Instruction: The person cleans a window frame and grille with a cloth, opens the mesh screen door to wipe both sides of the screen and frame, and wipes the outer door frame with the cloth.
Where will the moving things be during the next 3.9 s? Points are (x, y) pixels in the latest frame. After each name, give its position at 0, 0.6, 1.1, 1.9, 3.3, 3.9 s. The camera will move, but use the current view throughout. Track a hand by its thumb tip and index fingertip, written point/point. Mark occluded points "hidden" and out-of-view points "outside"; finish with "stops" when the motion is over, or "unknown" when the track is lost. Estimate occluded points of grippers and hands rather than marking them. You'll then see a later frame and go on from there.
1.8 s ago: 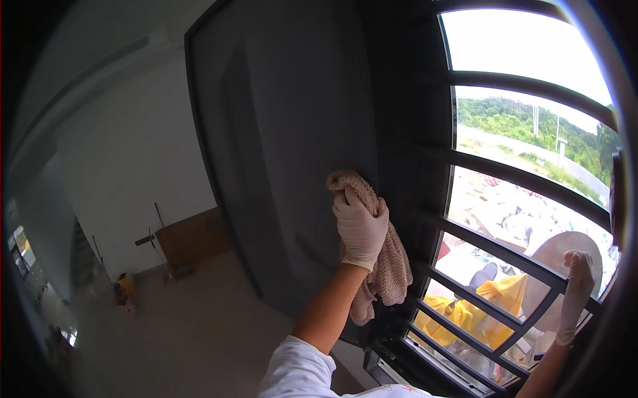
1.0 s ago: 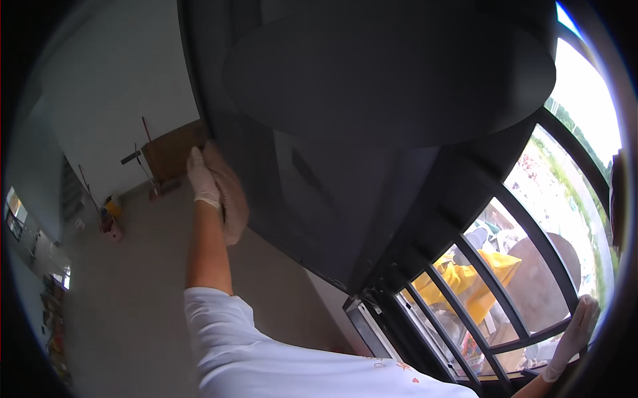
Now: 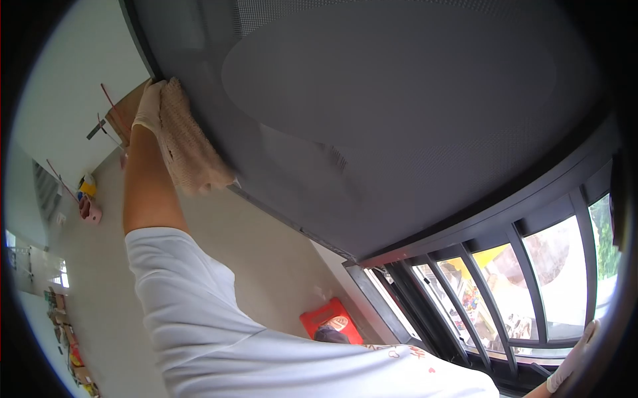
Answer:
beige knitted cloth: (187, 141) (154, 216) (148, 308) outside hidden hidden
left hand: (162, 81)/(161, 82) (107, 166)/(103, 154) (88, 264)/(77, 261) (122, 383)/(105, 378) outside outside

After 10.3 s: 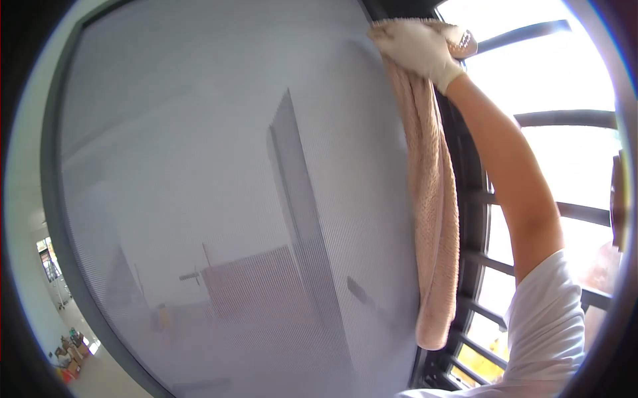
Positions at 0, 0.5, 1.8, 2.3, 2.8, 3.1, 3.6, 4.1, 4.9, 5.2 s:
beige knitted cloth: hidden (335, 218) (248, 265) (292, 33) (166, 206) (234, 367) (337, 250) hidden hidden hidden
dark-framed mesh screen door: hidden (259, 220) (243, 214) (228, 216) (224, 288) (247, 282) (265, 331) (302, 364) (316, 386) (295, 397)

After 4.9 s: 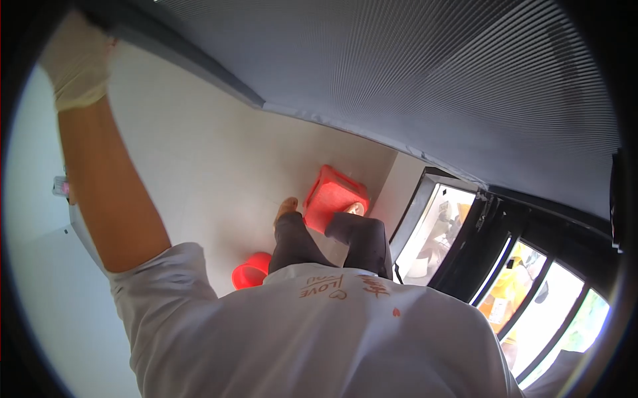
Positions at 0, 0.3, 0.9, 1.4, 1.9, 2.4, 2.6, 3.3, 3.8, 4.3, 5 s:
beige knitted cloth: hidden hidden (353, 142) (52, 85) (299, 147) (302, 161) (379, 168) (475, 200) (477, 209) (424, 196) (368, 201)
dark-framed mesh screen door: (419, 55) (341, 58) (320, 73) (288, 52) (277, 129) (315, 103) (363, 84) (404, 56) (411, 59) (386, 75) (335, 92)
right hand: (497, 64)/(511, 32) (425, 46)/(445, 12) (338, 135)/(375, 99) unknown

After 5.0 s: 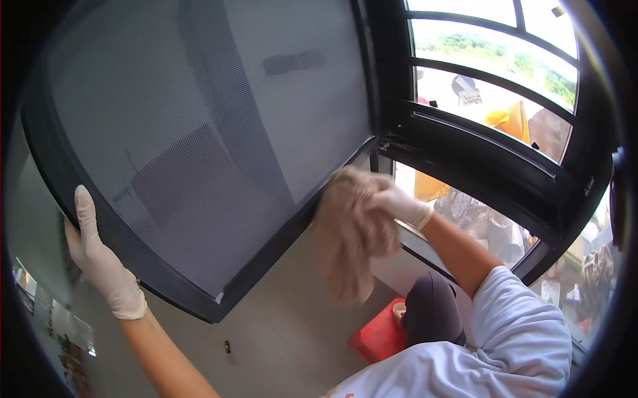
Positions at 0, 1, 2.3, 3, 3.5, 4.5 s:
beige knitted cloth: (354, 229) (375, 165) (270, 272) (237, 319) (249, 336) (351, 140)
dark-framed mesh screen door: (204, 124) (220, 114) (186, 178) (176, 191) (170, 168) (216, 127)
left hand: (78, 189)/(73, 186) (75, 204)/(73, 196) (86, 187)/(87, 180) (87, 190)/(95, 197) (80, 197)/(84, 190) (85, 186)/(85, 183)
right hand: (358, 206)/(344, 183) (381, 151)/(373, 136) (264, 268)/(248, 240) (219, 305)/(203, 281) (241, 314)/(228, 298) (337, 140)/(351, 113)

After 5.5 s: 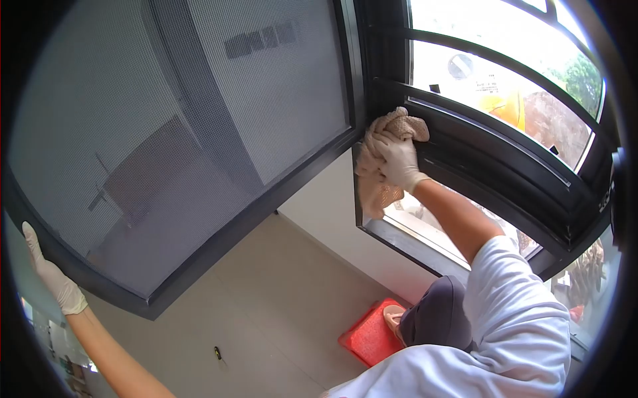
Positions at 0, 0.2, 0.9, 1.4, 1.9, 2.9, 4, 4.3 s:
beige knitted cloth: (384, 157) (391, 159) (358, 167) (428, 194) (482, 219) (456, 190) (535, 252) (548, 265)
dark-framed mesh screen door: (179, 114) (176, 111) (175, 105) (180, 112) (197, 113) (197, 111) (231, 86) (231, 86)
right hand: (379, 159)/(374, 141) (378, 159)/(374, 144) (362, 157)/(361, 150) (405, 157)/(405, 147) (480, 210)/(480, 194) (437, 173)/(437, 160) unknown

